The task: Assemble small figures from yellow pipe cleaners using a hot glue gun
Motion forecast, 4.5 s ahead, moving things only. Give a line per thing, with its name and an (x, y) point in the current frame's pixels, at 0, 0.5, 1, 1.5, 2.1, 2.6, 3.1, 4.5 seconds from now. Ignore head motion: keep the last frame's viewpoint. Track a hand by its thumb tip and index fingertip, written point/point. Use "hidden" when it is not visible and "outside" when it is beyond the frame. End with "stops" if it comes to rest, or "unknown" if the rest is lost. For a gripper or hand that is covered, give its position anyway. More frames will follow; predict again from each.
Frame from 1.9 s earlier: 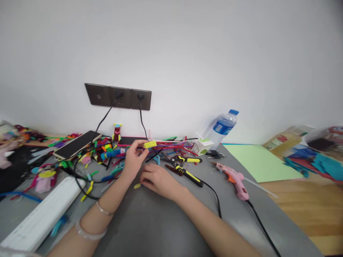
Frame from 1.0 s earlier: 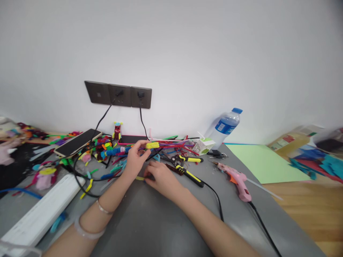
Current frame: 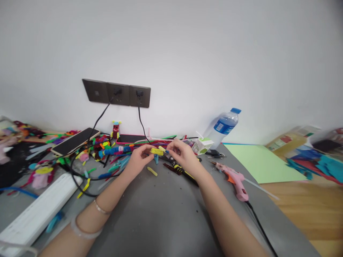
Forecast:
right hand: (170, 150)/(168, 152) (166, 153)/(165, 156) (166, 154)/(164, 156) (167, 150)/(158, 149) (164, 153)/(158, 149) (163, 153)/(159, 149) stops

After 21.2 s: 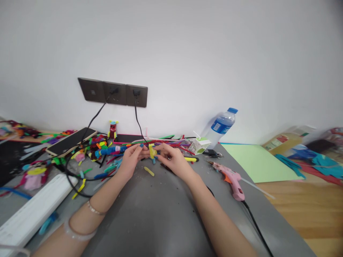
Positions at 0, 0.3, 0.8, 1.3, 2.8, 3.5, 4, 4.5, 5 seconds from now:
left hand: (145, 144)/(147, 150) (144, 143)/(143, 148) (142, 145)/(140, 145) (147, 145)/(144, 148) (152, 152)/(150, 149) (150, 149)/(148, 149) (152, 152)/(149, 150) stops

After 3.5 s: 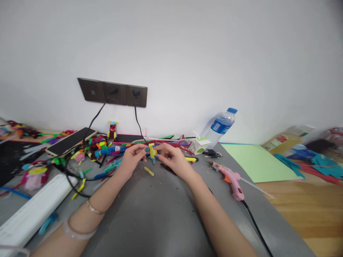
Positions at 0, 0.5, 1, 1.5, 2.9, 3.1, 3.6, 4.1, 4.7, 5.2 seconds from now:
left hand: (150, 149)/(148, 149) (152, 152)/(149, 149) (152, 151)/(149, 149) (152, 152)/(149, 150) (152, 151)/(149, 149) (152, 152)/(149, 149) (150, 149)/(148, 149) (154, 152)/(151, 150) (155, 154)/(152, 151) (155, 155)/(153, 149)

